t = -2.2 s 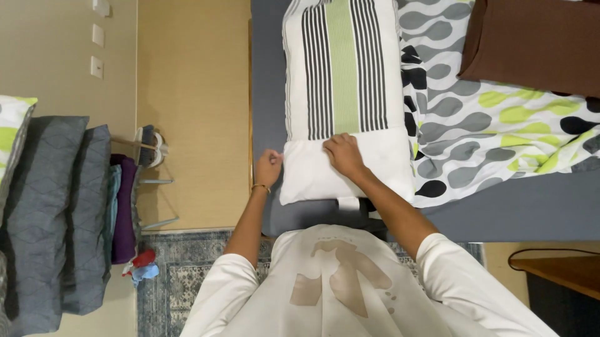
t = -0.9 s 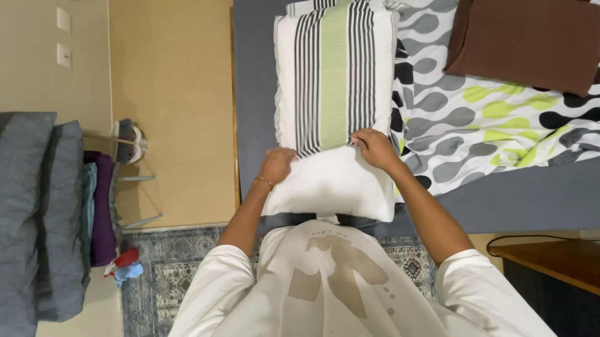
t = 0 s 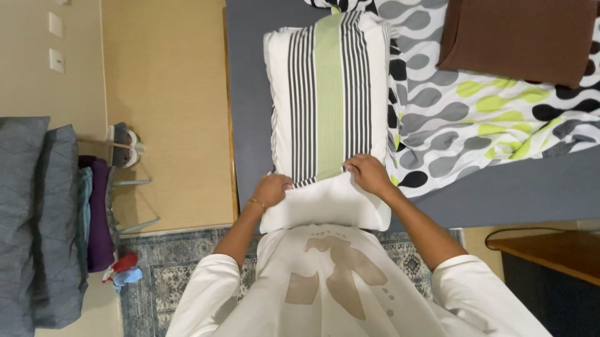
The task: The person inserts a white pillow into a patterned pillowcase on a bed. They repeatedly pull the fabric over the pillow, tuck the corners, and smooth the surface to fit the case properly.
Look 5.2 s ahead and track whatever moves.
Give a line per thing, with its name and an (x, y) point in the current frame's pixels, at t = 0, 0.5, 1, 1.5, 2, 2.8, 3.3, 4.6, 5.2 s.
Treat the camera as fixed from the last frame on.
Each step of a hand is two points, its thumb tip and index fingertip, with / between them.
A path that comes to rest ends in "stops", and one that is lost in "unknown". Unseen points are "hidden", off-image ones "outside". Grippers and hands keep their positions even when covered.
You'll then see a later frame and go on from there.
white pillow: (326, 203) (317, 206) (326, 203) (339, 204) (338, 200) (329, 200) (326, 215) (324, 195) (316, 201)
patterned pillowcase: (329, 98) (324, 103) (326, 102) (325, 99) (330, 96) (332, 68) (319, 82) (313, 80) (312, 84)
left hand: (288, 186)/(293, 187) (285, 174)/(290, 175) (299, 187)/(297, 180) (341, 179)/(343, 169) (339, 180)/(339, 176) (323, 136)/(323, 127) (295, 160)/(295, 154) (292, 148)/(291, 140) (291, 151)/(294, 142)
right hand: (347, 166)/(346, 167) (344, 190)/(345, 194) (352, 181)/(350, 178) (368, 187)/(366, 186) (370, 188)/(371, 183) (326, 146)/(344, 160) (311, 184)/(322, 186) (333, 153)/(335, 149) (322, 153)/(331, 138)

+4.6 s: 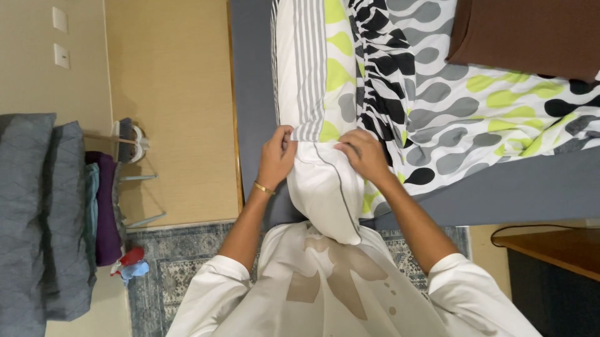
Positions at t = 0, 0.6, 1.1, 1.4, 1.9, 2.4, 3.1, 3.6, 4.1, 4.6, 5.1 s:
white pillow: (326, 189) (319, 195) (319, 195) (317, 208) (315, 220) (318, 218) (314, 173) (326, 157) (328, 171) (325, 186) (325, 186)
patterned pillowcase: (317, 70) (316, 75) (314, 73) (307, 81) (302, 91) (305, 90) (305, 59) (346, 47) (338, 60) (330, 75) (330, 84)
left hand: (294, 141)/(294, 132) (293, 144)/(296, 135) (304, 151)/(307, 146) (305, 156)/(308, 155) (306, 179)/(311, 181) (308, 183)/(312, 186) (268, 113)/(262, 110) (311, 135)/(302, 115) (286, 139)/(290, 137) (283, 154)/(288, 150) (281, 159)/(282, 155)
right hand: (337, 146)/(338, 142) (325, 147)/(335, 132) (334, 141)/(333, 137) (328, 186)/(327, 186) (334, 205)/(335, 206) (338, 202)/(340, 201) (327, 111)/(315, 111) (333, 127)/(326, 123) (347, 147)/(346, 145) (353, 162)/(353, 160) (354, 164)/(351, 161)

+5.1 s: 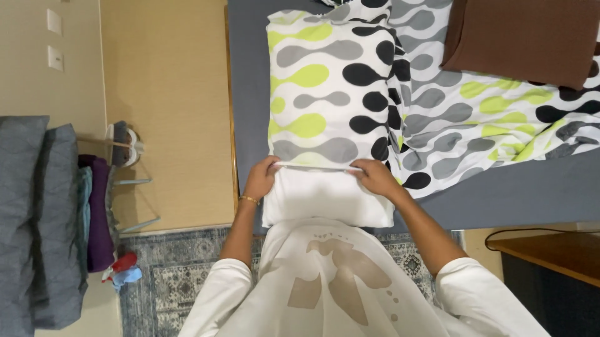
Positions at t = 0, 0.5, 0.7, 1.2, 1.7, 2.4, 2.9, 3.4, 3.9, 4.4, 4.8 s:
white pillow: (323, 195) (319, 201) (322, 214) (328, 200) (327, 201) (329, 211) (348, 203) (347, 200) (334, 200) (325, 199) (324, 205)
patterned pillowcase: (330, 92) (322, 100) (326, 106) (325, 98) (325, 104) (327, 113) (325, 106) (322, 102) (335, 87) (322, 96) (316, 98)
left hand: (279, 167)/(281, 162) (280, 183)/(285, 179) (281, 201)/(281, 199) (308, 178)/(310, 174) (301, 186)/(304, 181) (301, 196)/(306, 197) (347, 188)/(346, 173) (353, 174)/(356, 170) (333, 141)/(332, 127) (303, 162)/(306, 160) (306, 165)/(310, 164)
right hand: (353, 173)/(350, 170) (357, 179)/(350, 174) (353, 195)/(353, 195) (347, 175)/(345, 175) (349, 180)/(348, 182) (352, 195)/(352, 196) (376, 174)/(373, 170) (362, 178)/(371, 182) (330, 161)/(346, 152) (342, 155)/(346, 143) (353, 161)/(347, 166)

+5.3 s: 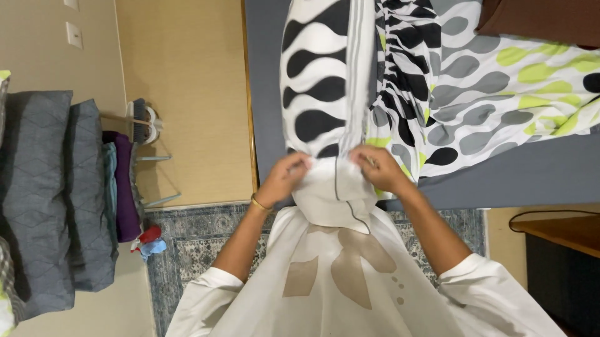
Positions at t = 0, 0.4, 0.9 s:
left hand: (307, 166)/(312, 165) (319, 193)/(322, 194) (313, 188)/(318, 188)

